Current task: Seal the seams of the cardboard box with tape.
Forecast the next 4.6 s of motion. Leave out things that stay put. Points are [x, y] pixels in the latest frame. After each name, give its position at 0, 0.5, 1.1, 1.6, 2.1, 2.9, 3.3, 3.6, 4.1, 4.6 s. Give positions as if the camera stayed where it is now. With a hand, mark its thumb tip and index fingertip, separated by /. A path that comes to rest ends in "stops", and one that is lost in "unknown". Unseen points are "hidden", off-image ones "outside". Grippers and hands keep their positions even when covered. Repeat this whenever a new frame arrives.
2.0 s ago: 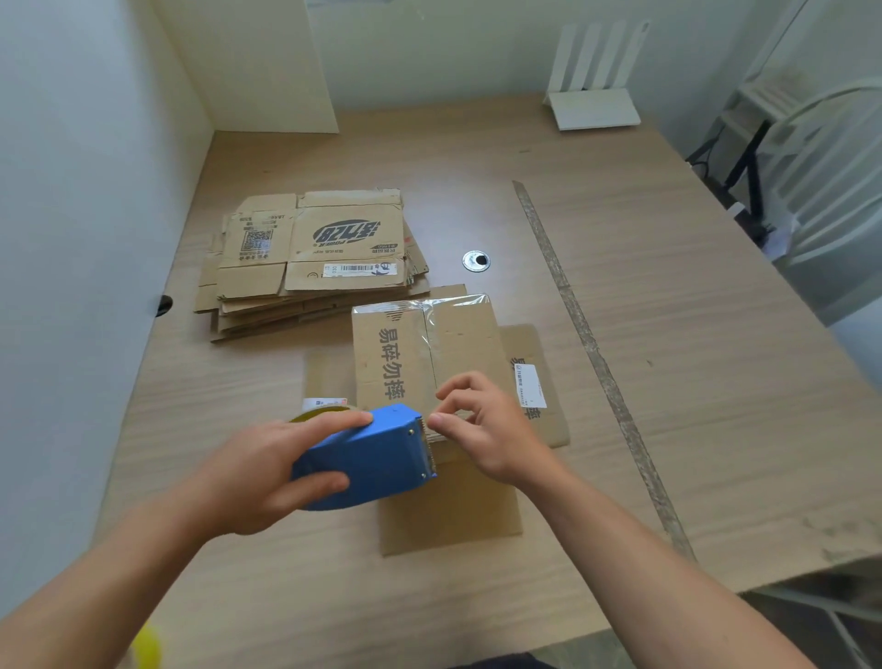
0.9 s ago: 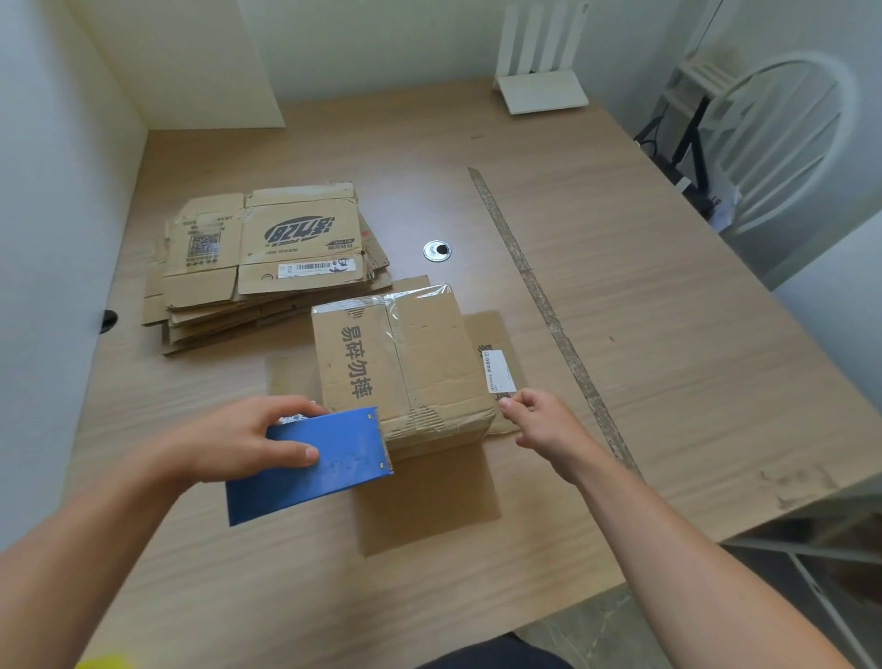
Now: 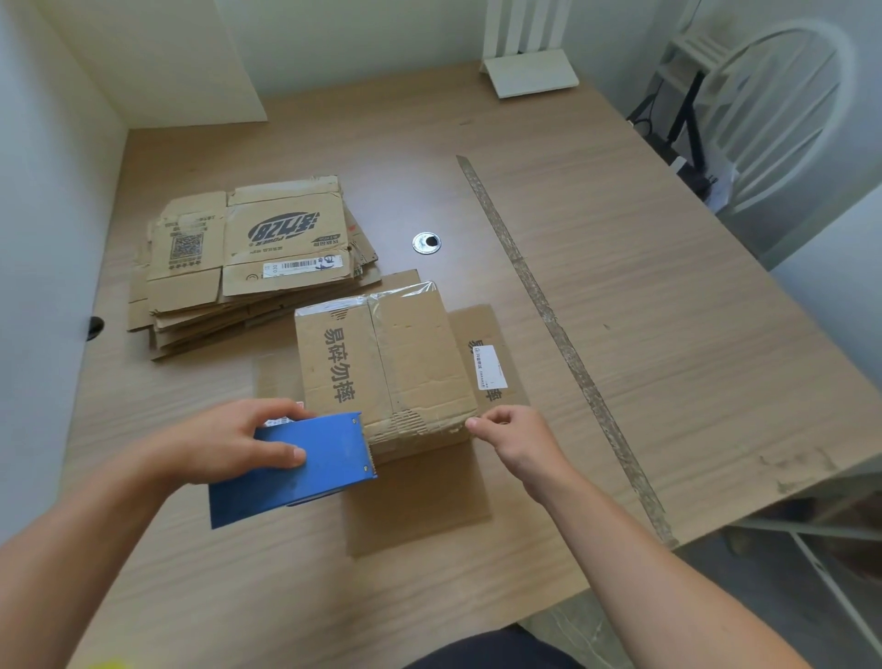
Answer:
blue tape dispenser: [295, 469] [295, 470] [284, 466] [220, 475] [206, 487] [271, 459] [237, 485] [183, 499] [186, 508] [186, 508]
left hand: [305, 452]/[317, 422] [307, 455]/[312, 425] [294, 452]/[309, 429] [242, 463]/[256, 432] [216, 477]/[233, 444] [262, 451]/[257, 426] [242, 488]/[220, 456] [199, 529]/[170, 469] [329, 445]/[265, 398] [380, 422]/[296, 397]
right hand: [465, 421]/[475, 436] [450, 426]/[427, 372] [406, 430]/[392, 397] [406, 428]/[391, 396] [406, 429]/[392, 396] [398, 427]/[387, 398] [398, 427]/[386, 397] [405, 430]/[382, 394] [398, 411]/[427, 339] [411, 414]/[460, 350]

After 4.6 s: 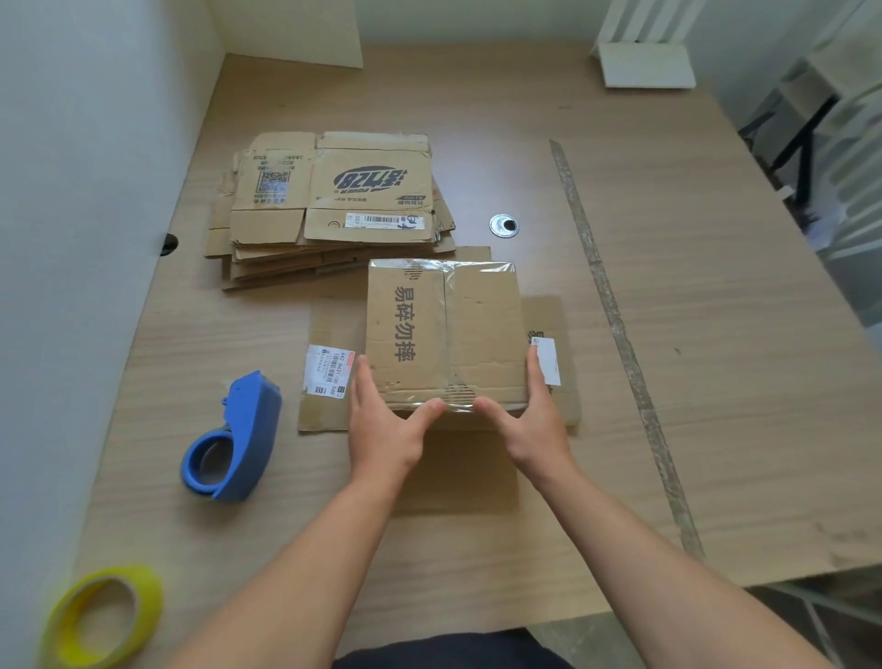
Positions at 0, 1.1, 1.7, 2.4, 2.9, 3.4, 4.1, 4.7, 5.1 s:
CONBA cardboard box: [445, 350] [447, 349] [429, 349] [435, 425] [434, 435] [438, 417] [440, 404] stops
left hand: [437, 398]/[358, 355] [369, 389]/[374, 381] [357, 378]/[365, 361] [356, 380]/[308, 365] [415, 428]/[319, 400] [368, 388]/[334, 349] [356, 380]/[339, 361] [405, 383]/[365, 385] [380, 377]/[371, 383]
right hand: [471, 398]/[530, 343] [496, 405]/[526, 346] [503, 366]/[542, 322] [447, 385]/[509, 327] [455, 383]/[495, 358] [502, 370]/[508, 376] [498, 320]/[498, 313] [500, 342]/[525, 328] [518, 425]/[531, 390]

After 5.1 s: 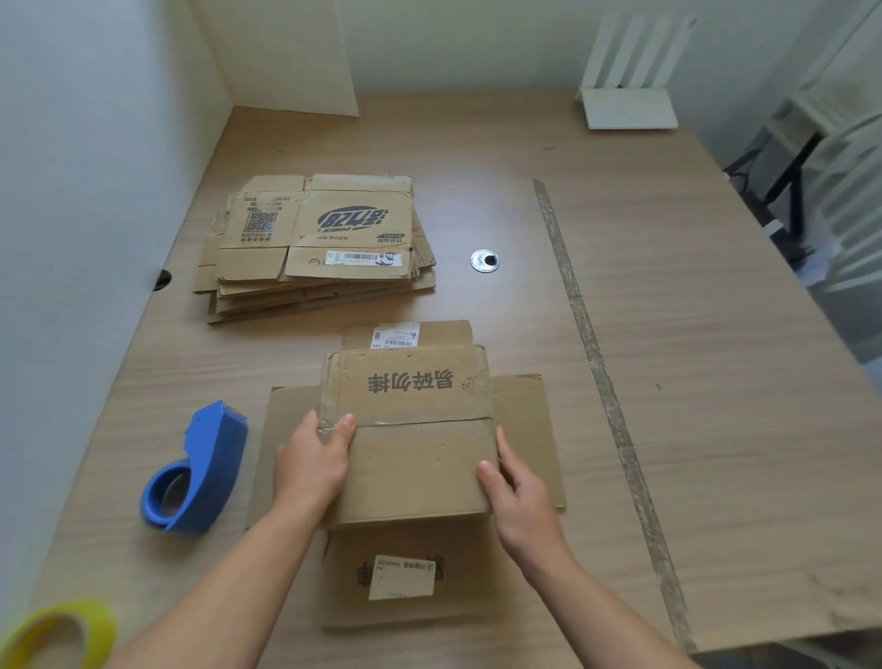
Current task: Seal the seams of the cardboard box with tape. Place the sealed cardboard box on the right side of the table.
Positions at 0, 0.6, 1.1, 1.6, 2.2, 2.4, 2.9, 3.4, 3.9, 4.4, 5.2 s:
CONBA cardboard box: [409, 441] [405, 436] [405, 426] [406, 420] [403, 422] [410, 417] [406, 364] [413, 346] [406, 310] [404, 305] [434, 349]
left hand: [343, 412]/[337, 417] [335, 469]/[325, 445] [352, 414]/[312, 399] [372, 393]/[321, 376] [318, 399]/[316, 380] [327, 399]/[315, 376] [289, 330]/[293, 308] [302, 311]/[324, 299] [269, 317]/[297, 301] [269, 322]/[296, 303] [355, 397]/[322, 342]
right hand: [480, 462]/[497, 426] [470, 483]/[498, 430] [463, 413]/[498, 385] [449, 384]/[471, 363] [467, 383]/[488, 357] [479, 378]/[493, 354] [557, 294]/[508, 299] [541, 290]/[509, 288] [538, 306]/[519, 273] [534, 321]/[520, 280] [583, 325]/[540, 311]

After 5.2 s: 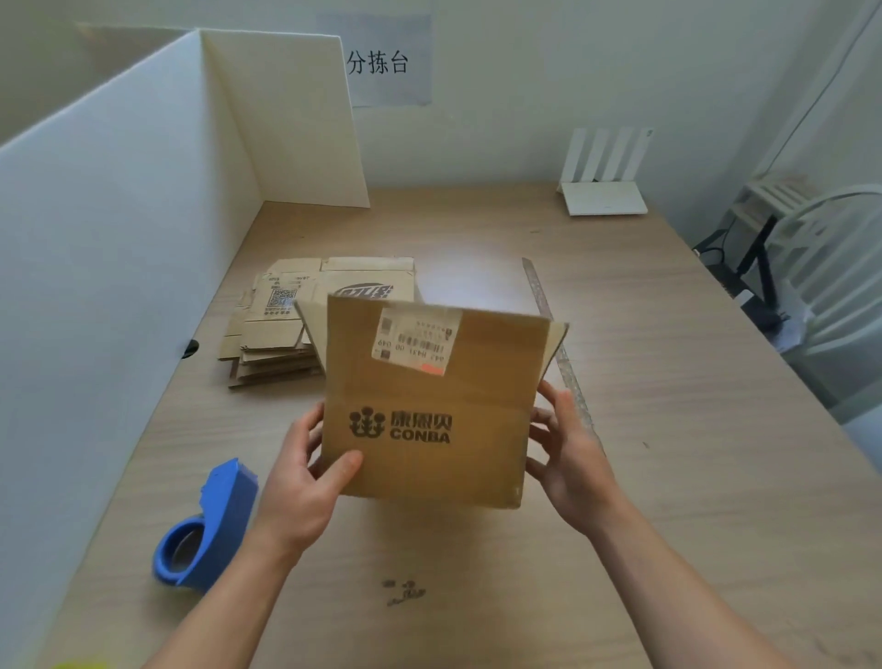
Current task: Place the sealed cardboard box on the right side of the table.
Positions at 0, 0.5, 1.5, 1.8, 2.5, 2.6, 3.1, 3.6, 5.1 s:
CONBA cardboard box: [429, 407] [431, 454] [429, 493] [428, 494] [438, 487] [436, 481] [426, 461] [424, 455] [401, 433]
left hand: [360, 450]/[334, 401] [316, 483]/[312, 443] [327, 505]/[296, 442] [334, 507]/[322, 457] [372, 655]/[323, 490] [378, 664]/[331, 495] [358, 535]/[300, 459] [366, 551]/[342, 486] [349, 499]/[332, 446]
right hand: [554, 385]/[520, 374] [590, 429]/[535, 424] [538, 429]/[555, 392] [536, 444]/[528, 415] [521, 360]/[509, 375] [517, 352]/[502, 368] [501, 342]/[473, 368] [541, 427]/[513, 434] [485, 466]/[490, 445]

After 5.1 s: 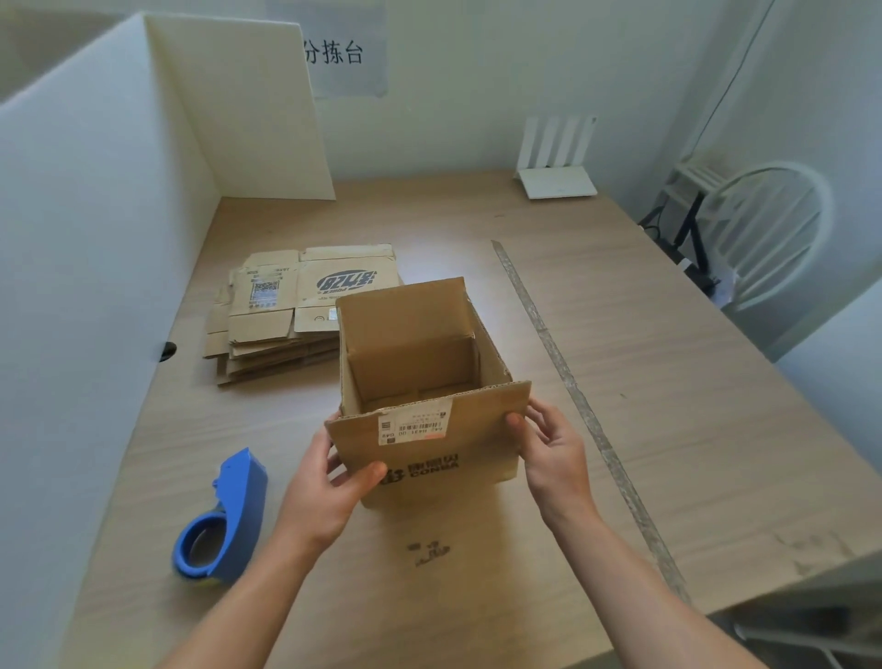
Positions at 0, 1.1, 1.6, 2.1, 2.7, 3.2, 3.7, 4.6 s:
CONBA cardboard box: [425, 395] [409, 392] [448, 368] [538, 346] [644, 248] [652, 235] [631, 232] [642, 226]
left hand: [382, 461]/[358, 416] [363, 449]/[348, 414] [387, 408]/[360, 363] [480, 363]/[460, 319] [602, 283]/[580, 257] [612, 261]/[594, 243] [612, 262]/[594, 247] [601, 250]/[583, 233]
right hand: [506, 414]/[507, 396] [458, 446]/[484, 386] [502, 391]/[528, 356] [607, 352]/[625, 335] [717, 249]/[733, 234] [710, 236]/[714, 229] [694, 248]/[699, 240] [701, 259]/[699, 269]

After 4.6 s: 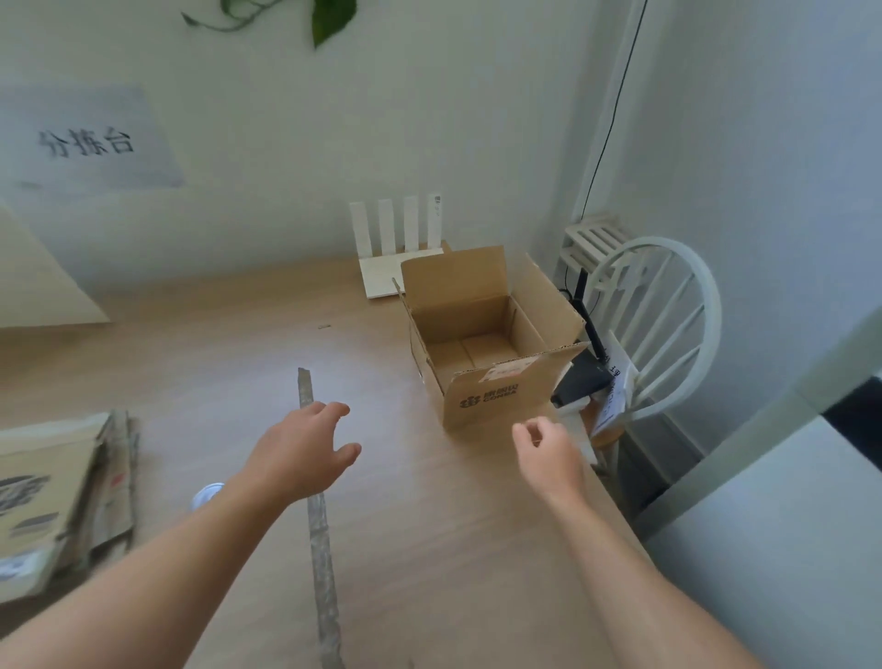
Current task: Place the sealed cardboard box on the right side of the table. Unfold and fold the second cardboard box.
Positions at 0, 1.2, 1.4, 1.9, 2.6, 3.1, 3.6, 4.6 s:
Power 28 cardboard box with oval logo: [44, 499] [44, 499] [44, 499] [39, 505] [68, 512] [62, 590] outside outside
left hand: [356, 434]/[345, 399] outside outside outside outside outside outside outside
right hand: [518, 424]/[519, 437] outside outside outside [11, 517]/[73, 492] outside outside outside

